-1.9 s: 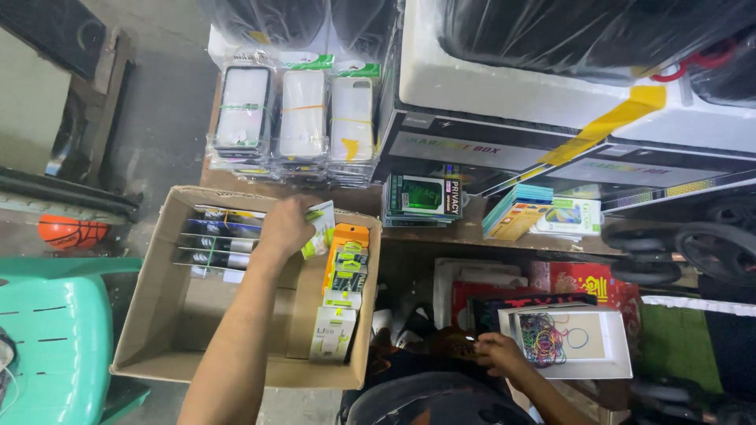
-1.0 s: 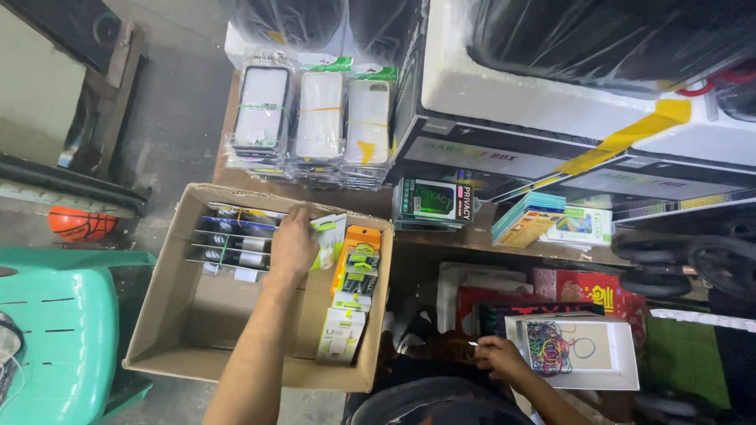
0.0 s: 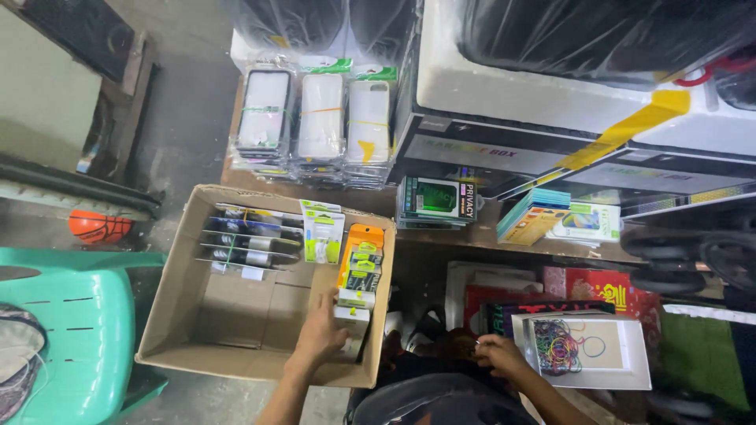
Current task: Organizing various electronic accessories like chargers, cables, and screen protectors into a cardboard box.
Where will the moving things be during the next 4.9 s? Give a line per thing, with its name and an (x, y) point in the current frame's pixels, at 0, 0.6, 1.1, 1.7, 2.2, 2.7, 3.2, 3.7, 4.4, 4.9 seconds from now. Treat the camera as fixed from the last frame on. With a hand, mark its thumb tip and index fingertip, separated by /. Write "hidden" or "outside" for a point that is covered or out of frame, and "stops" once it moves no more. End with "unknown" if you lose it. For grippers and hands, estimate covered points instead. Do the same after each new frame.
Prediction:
stack of white and green USB charger boxes: (352, 321) (354, 328) (332, 303) (462, 332) (522, 331) (616, 343) (558, 360) (489, 355) (505, 351) (718, 345)
left hand: (345, 330)/(336, 290) (350, 339)/(343, 304) (300, 282)/(307, 267) (417, 273)/(441, 280) (494, 311)/(472, 298) (560, 322)/(539, 300) (508, 343)/(495, 335) (455, 363)/(445, 347) (469, 355)/(450, 333) (617, 316)/(621, 311)
right hand: (475, 346)/(475, 341) (475, 346)/(474, 341) (476, 351)/(476, 345) (447, 307)/(458, 269) (497, 300)/(494, 277) (576, 331)/(566, 301) (596, 377)/(592, 377) (581, 329)/(576, 329) (599, 341)/(594, 341) (666, 329)/(661, 325)

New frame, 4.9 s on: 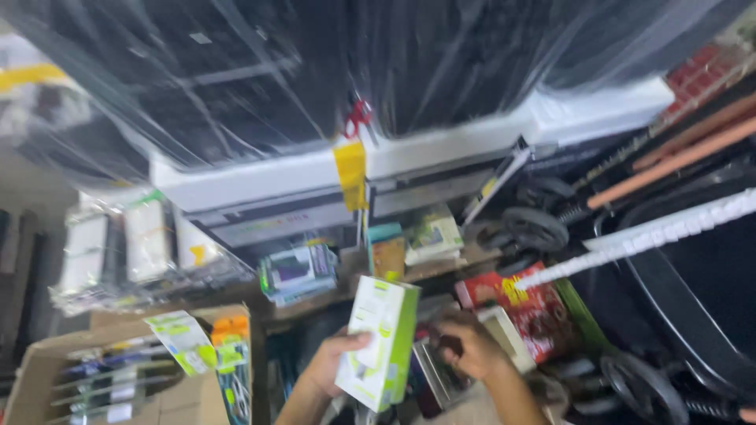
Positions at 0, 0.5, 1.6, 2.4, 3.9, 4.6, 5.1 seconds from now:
stack of white and green USB charger boxes: (378, 342) (322, 333) (294, 307) (292, 313) (297, 390) (309, 409) (313, 404)
blue rubber band: hidden hidden (328, 309) (348, 344) (368, 390) (376, 384) (377, 371)
left hand: (366, 338)/(387, 329) (308, 336)/(336, 294) (291, 306)/(281, 278) (283, 319)/(273, 297) (251, 390)/(232, 348) outside/(250, 378) outside/(307, 360)
right hand: (442, 324)/(440, 322) (383, 303)/(380, 318) (311, 310)/(321, 268) (333, 342)/(334, 307) (355, 408)/(350, 349) (360, 413)/(352, 357) (363, 410)/(357, 332)

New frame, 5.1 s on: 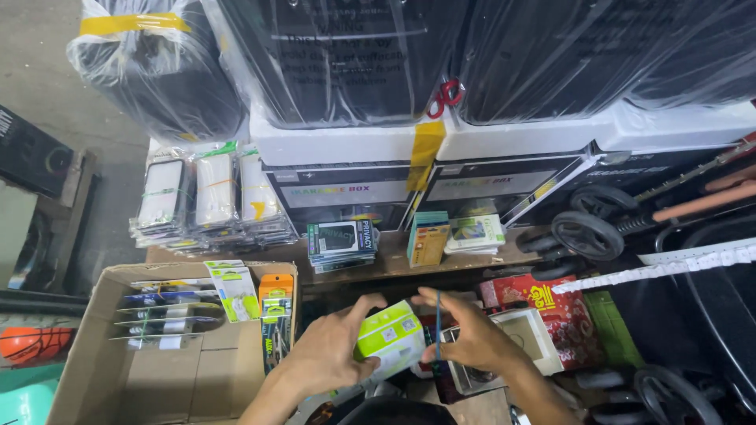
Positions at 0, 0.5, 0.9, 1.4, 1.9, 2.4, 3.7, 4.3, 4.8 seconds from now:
stack of white and green USB charger boxes: (384, 341) (392, 358) (383, 333) (362, 297) (385, 293) (374, 303) (365, 282) (367, 278) (383, 280)
blue rubber band: (438, 327) (413, 356) (402, 324) (370, 281) (387, 274) (368, 291) (361, 264) (365, 270) (382, 277)
left hand: (376, 368)/(382, 302) (377, 388)/(401, 341) (372, 358)/(366, 317) (356, 296)/(334, 287) (378, 300)/(358, 289) (354, 313)/(336, 303) (351, 281)/(347, 250) (351, 280)/(344, 251) (370, 286)/(358, 283)
right hand: (423, 358)/(420, 291) (419, 382)/(398, 310) (424, 366)/(396, 330) (389, 309)/(384, 311) (389, 306)/(387, 287) (384, 312)/(382, 288) (394, 261)/(395, 260) (401, 263)/(398, 251) (404, 259)/(395, 241)

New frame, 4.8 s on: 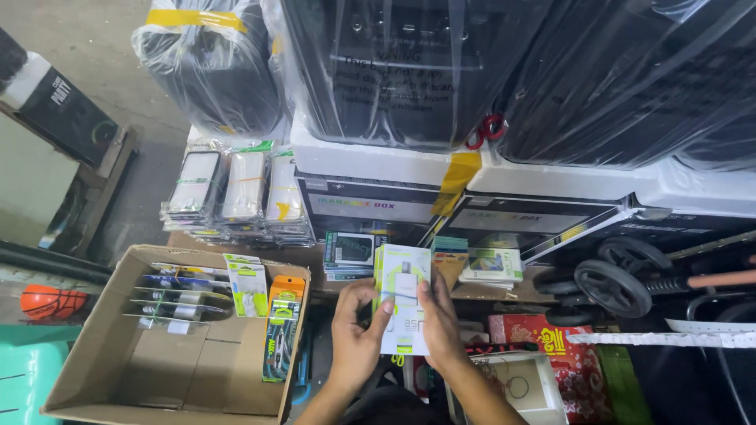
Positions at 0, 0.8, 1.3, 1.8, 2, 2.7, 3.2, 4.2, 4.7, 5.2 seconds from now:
stack of white and green USB charger boxes: (402, 300) (379, 305) (373, 307) (341, 328) (329, 326) (226, 359) (126, 368) (123, 344) stops
blue rubber band: (402, 296) (383, 307) (375, 310) (341, 328) (327, 326) (213, 358) (119, 386) hidden hidden hidden
left hand: (389, 304)/(377, 299) (358, 273)/(366, 266) (363, 286)/(357, 274) (303, 293)/(299, 282) (283, 307)/(294, 292) (244, 385)/(178, 373) (155, 363)/(90, 378) (160, 338)/(94, 372) (271, 345)/(244, 317) (273, 350)/(256, 313)
right hand: (425, 283)/(418, 262) (412, 300)/(385, 294) (396, 300)/(384, 283) (357, 347)/(365, 301) (352, 339)/(356, 298) (237, 365)/(241, 316) (274, 331)/(280, 313) (340, 346)/(345, 338) (386, 366)/(394, 363) (398, 379)/(404, 374)

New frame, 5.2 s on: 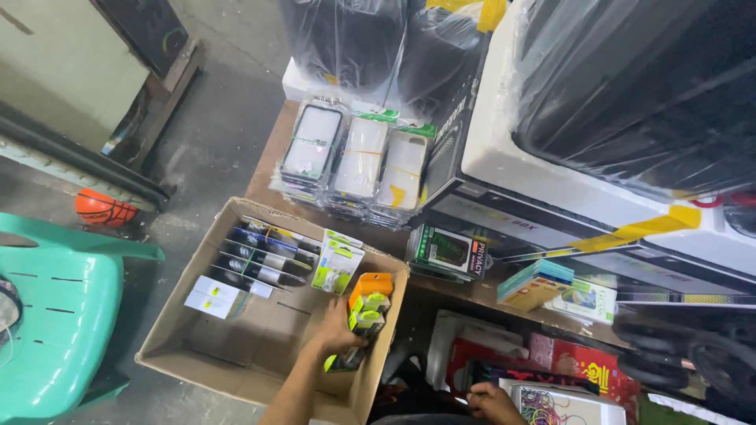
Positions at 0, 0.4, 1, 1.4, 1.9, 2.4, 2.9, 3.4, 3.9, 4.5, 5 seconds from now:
stack of green and orange AUX cable packs: (364, 318) (372, 286) (460, 283) (489, 321) (530, 363) (529, 372) (487, 373) (443, 356) (438, 367) (409, 405) (421, 419)
left hand: (366, 342)/(348, 295) (384, 315)/(364, 259) (498, 323)/(479, 293) (511, 360)/(503, 320) (555, 406)/(526, 333) (559, 402)/(518, 344) (478, 392)/(493, 379) (424, 372)/(444, 355) (419, 387)/(436, 371) outside/(400, 401) outside/(411, 414)
right hand: (464, 393)/(467, 387) (472, 337)/(464, 333) (546, 293)/(499, 277) (615, 318)/(582, 276) (600, 359)/(563, 311) (559, 361)/(545, 325) (606, 359)/(577, 338) (626, 416)/(616, 412) outside (543, 423)/(548, 419) (546, 412)/(546, 413)

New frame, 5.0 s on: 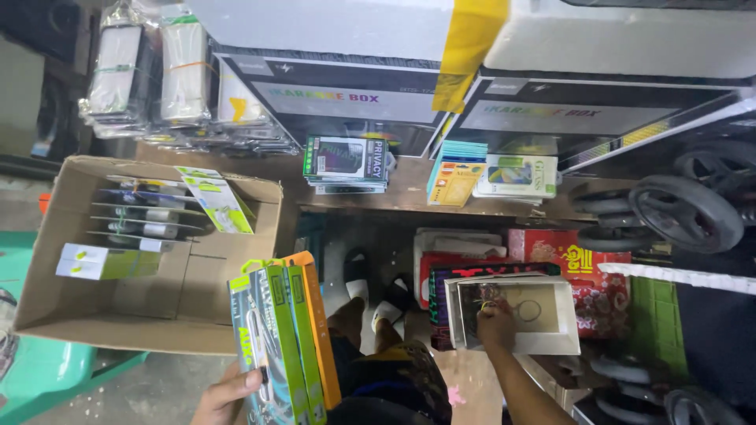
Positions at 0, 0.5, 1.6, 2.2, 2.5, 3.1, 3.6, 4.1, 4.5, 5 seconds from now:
stack of green and orange AUX cable packs: (281, 345) (329, 315) (301, 332) (307, 338) (279, 296) (310, 289) (320, 353) (311, 346) (302, 326) (325, 322)
yellow rubber band: hidden hidden hidden (368, 371) (402, 360) (393, 355) (409, 349) (397, 321) (390, 313) (366, 288)
left hand: (254, 374)/(277, 342) (303, 334)/(327, 315) (267, 360)/(310, 321) (252, 369)/(309, 319) (243, 335)/(293, 292) (307, 348)/(316, 280) (306, 420)/(312, 276) (310, 391)/(314, 291) (286, 387)/(325, 258) (284, 378)/(351, 306)
right hand: (483, 310)/(485, 311) (517, 335)/(518, 330) (383, 294)/(376, 287) (363, 368)/(359, 373) (390, 392)/(354, 336) (360, 356)/(379, 257) (371, 392)/(381, 275) (364, 340)/(372, 254) (364, 362)/(359, 240) (367, 362)/(344, 247)

